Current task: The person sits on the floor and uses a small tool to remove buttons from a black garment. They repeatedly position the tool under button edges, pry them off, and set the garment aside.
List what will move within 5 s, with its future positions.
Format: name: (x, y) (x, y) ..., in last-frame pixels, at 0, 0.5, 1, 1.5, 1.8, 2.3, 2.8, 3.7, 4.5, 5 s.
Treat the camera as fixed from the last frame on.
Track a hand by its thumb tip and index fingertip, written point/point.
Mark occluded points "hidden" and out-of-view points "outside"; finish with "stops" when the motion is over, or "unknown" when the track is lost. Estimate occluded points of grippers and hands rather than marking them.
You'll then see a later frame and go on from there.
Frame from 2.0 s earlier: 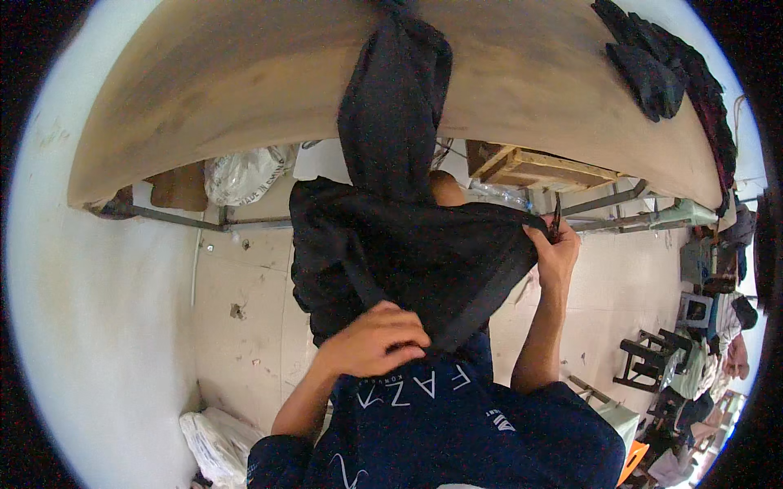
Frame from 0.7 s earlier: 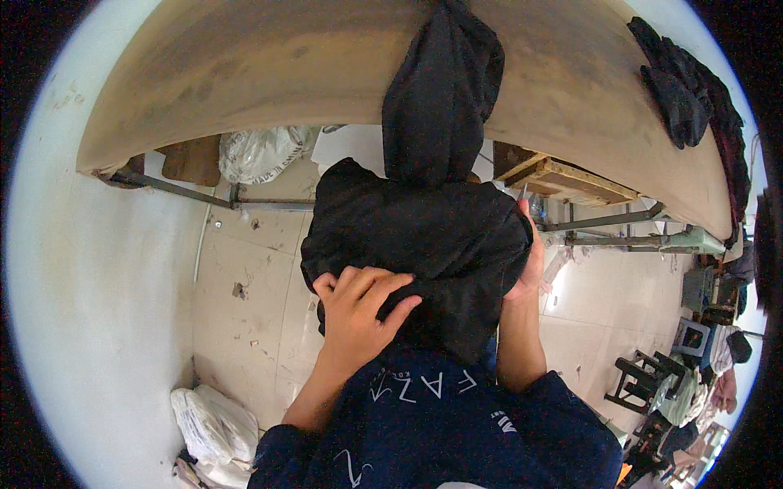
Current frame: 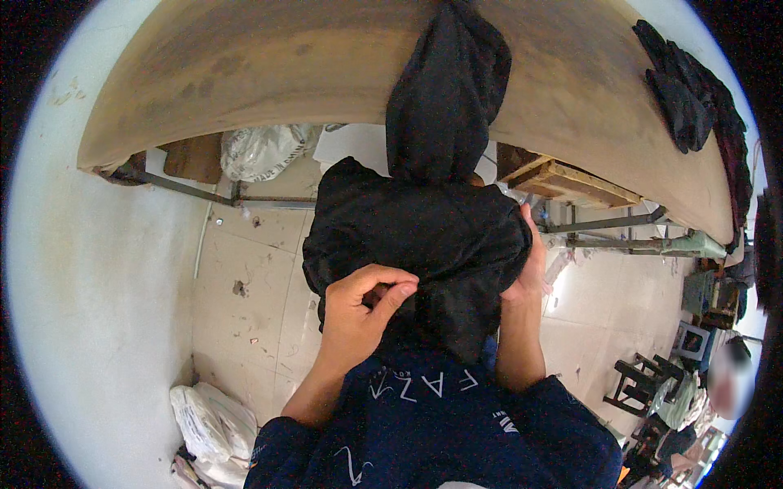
black garment: (420, 232) (409, 228) (412, 228) (410, 236) (410, 243) (437, 245) (423, 258) (390, 274) (414, 253) (400, 253)
small thread snips: (527, 224) (528, 251) (439, 298) (482, 261) (500, 246) (652, 288) (547, 256) (538, 266) (353, 274) (445, 230)
left hand: (413, 287)/(411, 280) (402, 269)/(406, 275) (421, 278)/(420, 279) (407, 282)/(418, 287) (266, 251)/(256, 241) (393, 304)/(392, 301) (400, 214)/(393, 188) (231, 265)/(219, 286) (286, 285)/(260, 297) (250, 293)/(246, 300)
right hand: (525, 205)/(497, 197) (512, 248)/(510, 229) (446, 282)/(433, 311) (496, 248)/(484, 245) (477, 248)/(494, 235) (632, 268)/(641, 260) (524, 246)/(531, 241) (504, 249)/(523, 250) (333, 296)/(309, 264) (429, 219)/(431, 204)

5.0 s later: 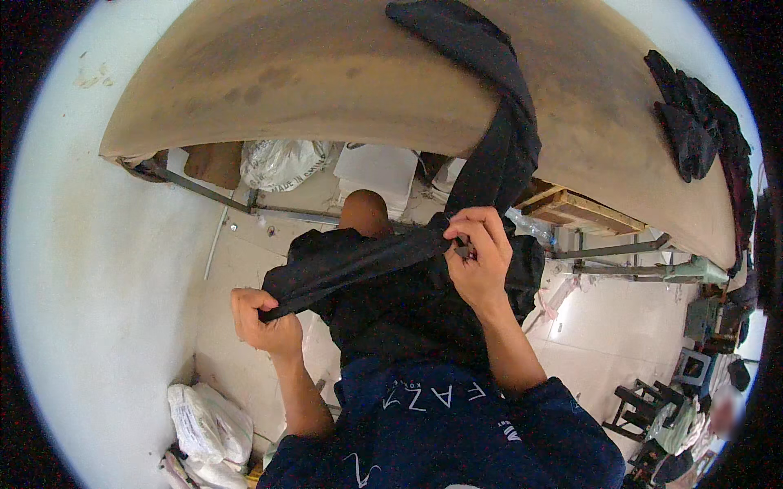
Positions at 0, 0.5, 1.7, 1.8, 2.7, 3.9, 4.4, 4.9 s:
black garment: (422, 269) (425, 279) (438, 286) (433, 276) (425, 287) (423, 296) (422, 290) (428, 284)
small thread snips: (465, 249) (472, 264) (482, 282) (463, 288) (440, 319) (462, 332) (458, 325) (477, 312)
left hand: (273, 297)/(270, 303) (393, 305)/(376, 261) (418, 280)/(404, 277) (415, 287)/(400, 284) (394, 309)/(377, 299) (236, 302)/(222, 291) (398, 296)/(394, 286) (384, 317)/(386, 325)
right hand: (449, 239)/(453, 225) (439, 267)/(439, 250) (467, 300)/(461, 269) (454, 297)/(444, 285) (427, 324)/(425, 313) (443, 316)/(441, 307) (435, 312)/(437, 298) (449, 298)/(459, 291)

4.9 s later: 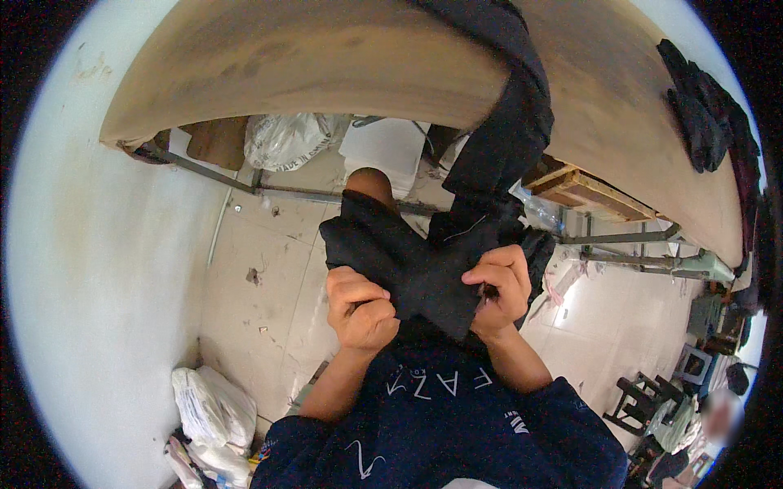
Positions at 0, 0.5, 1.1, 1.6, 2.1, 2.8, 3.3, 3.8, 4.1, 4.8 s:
black garment: (434, 263) (437, 254) (439, 259) (444, 259) (433, 251) (441, 255) (435, 252) (445, 251) (440, 253) (427, 255)
small thread snips: (486, 293) (508, 265) (508, 249) (509, 252) (462, 280) (541, 239) (568, 272) (500, 306) (532, 276) (545, 249)
left hand: (388, 298)/(390, 306) (388, 275)/(382, 284) (394, 262)/(403, 274) (412, 274)/(415, 270) (425, 277)/(422, 271) (378, 274)/(368, 266) (244, 242)/(233, 236) (382, 257)/(372, 256) (343, 251)/(341, 238) (344, 257)/(331, 248)
right hand: (456, 278)/(466, 271) (472, 257)/(492, 254) (477, 244)/(482, 238) (479, 244)/(494, 228) (435, 278)/(443, 258) (511, 243)/(510, 239) (537, 250)/(546, 245) (449, 309)/(472, 276) (500, 265)/(503, 254) (511, 252)/(529, 222)

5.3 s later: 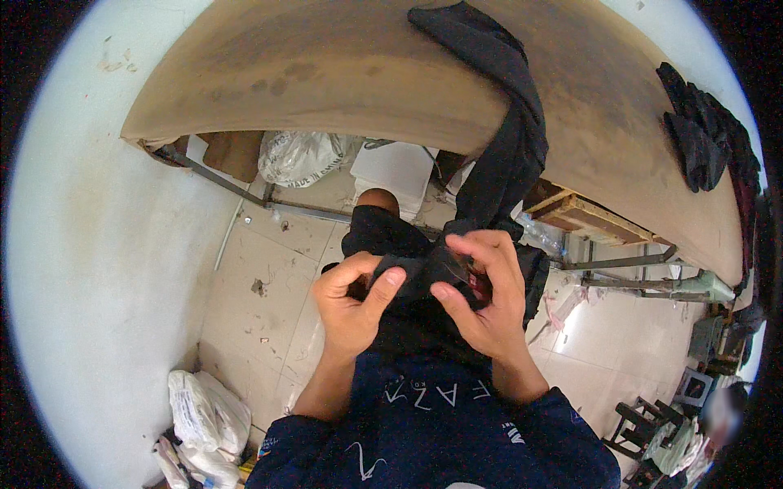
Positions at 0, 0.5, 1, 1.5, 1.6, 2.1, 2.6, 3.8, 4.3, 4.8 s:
black garment: (434, 263) (421, 258) (433, 256) (433, 248) (433, 247) (430, 254) (432, 253) (437, 275) (439, 271) (452, 273)
small thread snips: (470, 280) (466, 268) (477, 259) (454, 273) (452, 271) (464, 272) (460, 285) (500, 263) (552, 244) (541, 283)
left hand: (399, 270)/(394, 270) (391, 259)/(394, 257) (412, 264)/(408, 243) (407, 267)/(403, 268) (409, 268)/(405, 269) (409, 269)/(406, 262) (399, 275)/(402, 273) (397, 290)/(386, 281) (364, 281)/(356, 274) (414, 294)/(409, 286)
right hand: (434, 287)/(451, 242) (423, 272)/(424, 270) (440, 265)/(438, 263) (441, 281)/(447, 255) (440, 280)/(448, 255) (448, 278)/(455, 253) (441, 292)/(440, 269) (465, 263)/(464, 259) (532, 243)/(534, 242) (501, 281)/(521, 245)

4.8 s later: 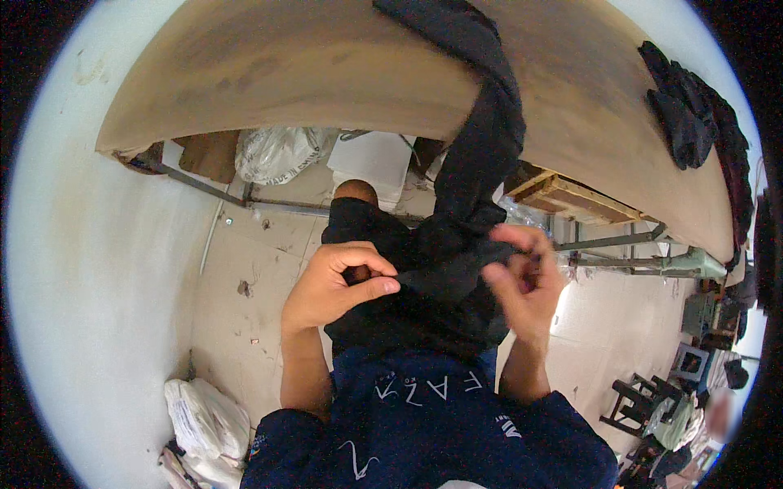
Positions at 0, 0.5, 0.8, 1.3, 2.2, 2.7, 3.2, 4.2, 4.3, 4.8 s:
black garment: (434, 263) (429, 262) (432, 260) (432, 261) (423, 248) (423, 251) (432, 267) (438, 263) stops
small thread snips: (527, 269) (528, 247) (553, 245) (509, 269) (445, 277) (446, 289) (573, 255) (544, 260) (563, 253) (561, 245)
left hand: (395, 287)/(390, 279) (377, 283)/(370, 273) (384, 276)/(378, 265) (401, 273)/(395, 263) (408, 278)/(402, 268) (416, 293)/(403, 280) (376, 313)/(362, 297) (409, 294)/(377, 289) (379, 294)/(353, 286) (391, 284)/(377, 274)
right hand: (486, 269)/(505, 231) (490, 255)/(496, 257) (520, 247)/(525, 250) (480, 263)/(496, 232) (433, 281)/(442, 260) (421, 303)/(438, 274) (531, 269)/(542, 257) (499, 265)/(510, 259) (520, 253)/(530, 249) (515, 247)/(532, 220)

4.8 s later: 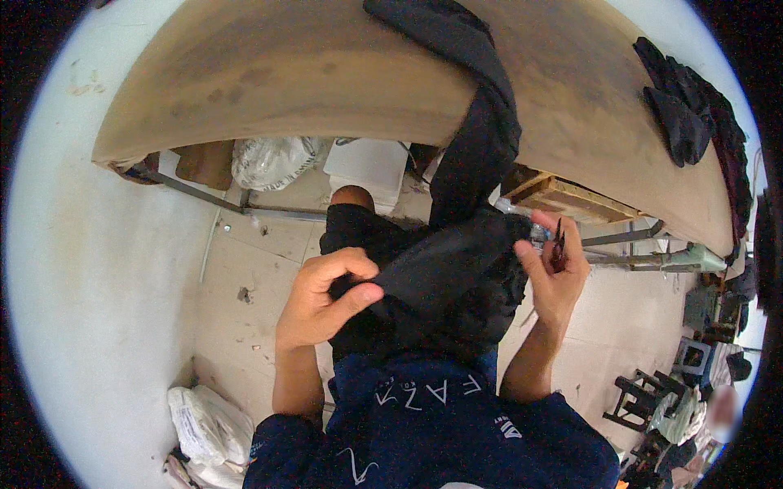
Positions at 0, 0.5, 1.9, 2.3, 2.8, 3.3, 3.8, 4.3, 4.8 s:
black garment: (431, 267) (429, 277) (427, 265) (430, 273) (425, 278) (406, 288) (413, 262) stops
small thread snips: (558, 248) (538, 266) (554, 251) (599, 253) (603, 252) (448, 290) (470, 279) (473, 283) (447, 287)
left hand: (388, 293)/(374, 283) (408, 329)/(391, 319) (427, 338)/(418, 327) (333, 363)/(332, 339) (304, 308)/(308, 296) (346, 283)/(348, 286) (421, 311)/(414, 291) (395, 279)/(401, 273) (404, 285)/(408, 286)
right hand: (511, 251)/(528, 224) (488, 276)/(499, 270) (505, 245)/(516, 240) (569, 236)/(573, 232) (573, 244)/(579, 241) (425, 305)/(426, 269) (435, 297)/(441, 292) (446, 288)/(453, 256) (436, 299)/(444, 276)

